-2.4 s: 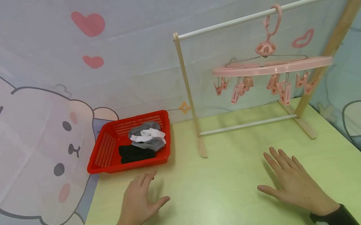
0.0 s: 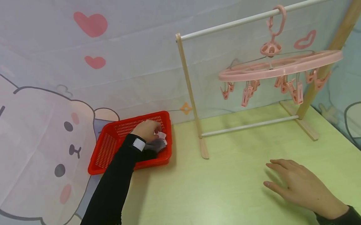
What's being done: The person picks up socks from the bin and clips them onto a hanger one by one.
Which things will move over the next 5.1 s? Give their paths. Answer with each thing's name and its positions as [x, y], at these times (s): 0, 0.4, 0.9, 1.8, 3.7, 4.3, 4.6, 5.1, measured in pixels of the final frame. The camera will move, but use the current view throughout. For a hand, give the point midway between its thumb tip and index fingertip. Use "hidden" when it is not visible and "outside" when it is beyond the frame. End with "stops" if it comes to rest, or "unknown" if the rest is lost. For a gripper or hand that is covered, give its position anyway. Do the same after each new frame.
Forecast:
gray sock: [156, 146] [159, 146] [161, 147] [153, 136] [234, 137] [237, 129] [231, 127] [224, 125]
left hand: [167, 133] [169, 137] [169, 140] [162, 126] [230, 121] [230, 112] [227, 109] [218, 106]
right hand: [263, 170] [263, 170] [263, 171] [261, 135] [240, 104] [231, 103] [229, 102] [221, 102]

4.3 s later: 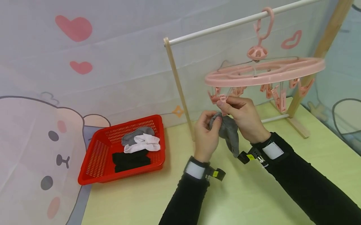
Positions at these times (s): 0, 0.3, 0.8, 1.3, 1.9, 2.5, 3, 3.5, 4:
gray sock: [229, 133] [223, 132] [217, 129] [214, 129] [212, 129] [209, 129] [209, 128] [209, 127] [226, 117]
left hand: [221, 115] [218, 112] [210, 110] [207, 110] [207, 111] [204, 113] [203, 114] [203, 116] unknown
right hand: [222, 107] [220, 106] [212, 106] [205, 101] [217, 106] [251, 114] [258, 107] [254, 104] unknown

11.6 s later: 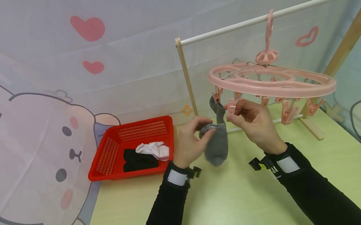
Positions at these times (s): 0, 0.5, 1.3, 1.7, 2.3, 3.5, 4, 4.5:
gray sock: [216, 144] [224, 147] [220, 146] [220, 145] [220, 144] [219, 135] [219, 132] [225, 127]
pink round clip hanger: [270, 79] [261, 83] [260, 83] [260, 83] [261, 81] [262, 80] [263, 80] hidden
left hand: [215, 125] [220, 125] [216, 125] [214, 125] [214, 125] [209, 124] [208, 125] unknown
right hand: [230, 116] [224, 120] [223, 123] [222, 124] [223, 120] [270, 116] [269, 115] unknown

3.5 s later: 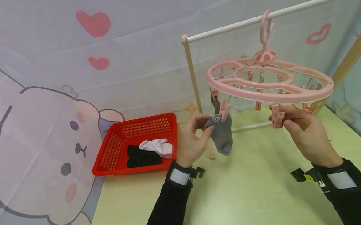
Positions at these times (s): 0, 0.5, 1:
gray sock: [222, 134] [223, 131] [229, 126]

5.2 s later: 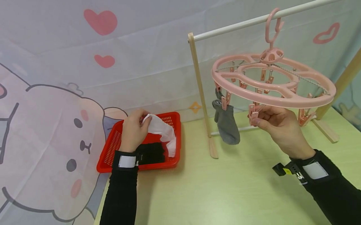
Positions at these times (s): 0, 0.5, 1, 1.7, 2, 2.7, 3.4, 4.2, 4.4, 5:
white sock: [159, 128] [162, 130] [162, 136] [152, 145] [156, 151] [163, 155] [160, 153] [173, 133] [181, 132] [211, 139]
white sock: [171, 146] [171, 145] [171, 142] [171, 136] stops
left hand: [159, 116] [165, 120] [166, 124] [150, 131] [158, 133] [176, 145] [171, 143] [173, 123] [180, 122] [210, 127]
right hand: [253, 117] [253, 118] [254, 118] [254, 118] [253, 118] [255, 118] [254, 118] [253, 116] [252, 116] [238, 120]

